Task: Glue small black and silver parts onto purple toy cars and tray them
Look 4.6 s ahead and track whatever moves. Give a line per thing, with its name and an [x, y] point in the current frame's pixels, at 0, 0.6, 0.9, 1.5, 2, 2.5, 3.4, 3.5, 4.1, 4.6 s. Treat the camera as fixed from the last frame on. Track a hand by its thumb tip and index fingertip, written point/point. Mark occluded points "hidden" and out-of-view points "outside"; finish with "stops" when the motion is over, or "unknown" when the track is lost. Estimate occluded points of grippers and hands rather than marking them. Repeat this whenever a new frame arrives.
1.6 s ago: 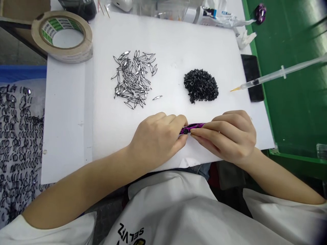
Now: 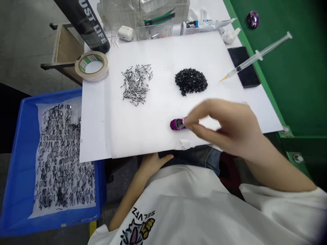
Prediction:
small silver window part: [181, 123] [189, 164] [188, 162] [199, 144] [211, 123] [182, 112] [185, 113] [184, 113] hidden hidden
right hand: [189, 121]/[187, 125] [195, 165]/[192, 167] [193, 162]/[189, 160] [192, 159]/[191, 161] [217, 124]/[217, 125] [193, 112]/[190, 112] [190, 113]/[187, 113] [190, 113]/[187, 113] [195, 112]/[190, 108] [193, 119]/[187, 113]

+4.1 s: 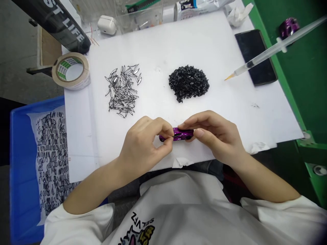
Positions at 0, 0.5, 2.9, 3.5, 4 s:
purple toy car: [289, 29] [289, 29] [289, 29] [228, 113] [177, 140]
left hand: [166, 136]/[170, 139] [170, 140]/[171, 130] [160, 128]/[161, 122] [152, 131]/[166, 124] [170, 148]/[176, 132]
right hand: [192, 132]/[186, 125] [191, 137]/[183, 132] outside [253, 103]/[250, 95] [258, 65]/[236, 76]

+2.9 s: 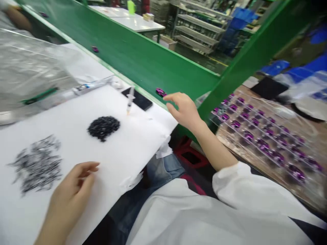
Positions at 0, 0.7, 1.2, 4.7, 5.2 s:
purple toy car: [161, 93] [142, 131] [130, 163] [131, 154] [133, 153]
clear glue syringe: [131, 97] [131, 97] [131, 100] hidden [136, 119]
left hand: [95, 174]/[97, 168] [82, 182]/[96, 168] [110, 184]/[108, 168] [98, 171]/[101, 169] [97, 172]/[100, 169]
right hand: [168, 105]/[164, 101] [130, 127]/[130, 124] [118, 114]/[122, 117] unknown

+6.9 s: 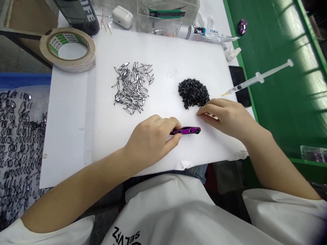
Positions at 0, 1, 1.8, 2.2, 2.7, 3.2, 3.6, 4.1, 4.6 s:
purple toy car: [185, 131] [184, 130] [186, 131] [186, 138] stops
white tissue: hidden hidden hidden hidden hidden hidden [173, 177] [177, 177] [181, 177]
small silver window part: hidden hidden hidden hidden [150, 79] [213, 196] [190, 188] [192, 183] [212, 176]
tiny black part: [197, 114] [182, 132] hidden hidden hidden hidden hidden hidden hidden
left hand: [177, 133]/[177, 130] [177, 133]/[177, 129] [176, 135]/[177, 130] [174, 147]/[180, 136] [159, 180]/[156, 169] [166, 168]/[164, 160] [171, 175]/[170, 181] unknown
right hand: [202, 114]/[200, 115] [187, 135]/[185, 135] [209, 109]/[198, 108] [168, 82]/[161, 83] [154, 78]/[156, 78] [215, 190]/[217, 196] [194, 185]/[193, 187] [197, 182]/[196, 182] [216, 176]/[216, 179]

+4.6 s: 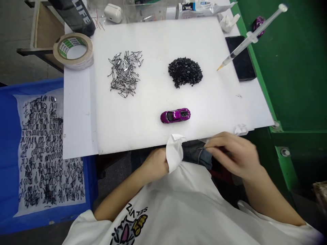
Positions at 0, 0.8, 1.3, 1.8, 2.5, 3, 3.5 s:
small silver window part: [201, 148] [171, 107] [177, 106] hidden hidden hidden hidden
left hand: [181, 158]/[174, 159] [164, 117]/[164, 104] [169, 106]/[170, 107] [163, 110]/[165, 111] [165, 110]/[170, 112] [166, 119]/[169, 106] [165, 119]/[170, 107]
right hand: [206, 148]/[204, 149] [184, 105]/[183, 105] [182, 105]/[180, 106] [189, 99]/[182, 98] [190, 102]/[181, 102] [184, 117]/[175, 103] [180, 119]/[173, 110]

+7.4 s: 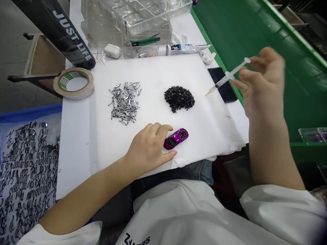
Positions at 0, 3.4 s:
purple toy car: [176, 138] [182, 129]
left hand: [172, 149]/[170, 132] [164, 132]/[163, 131]

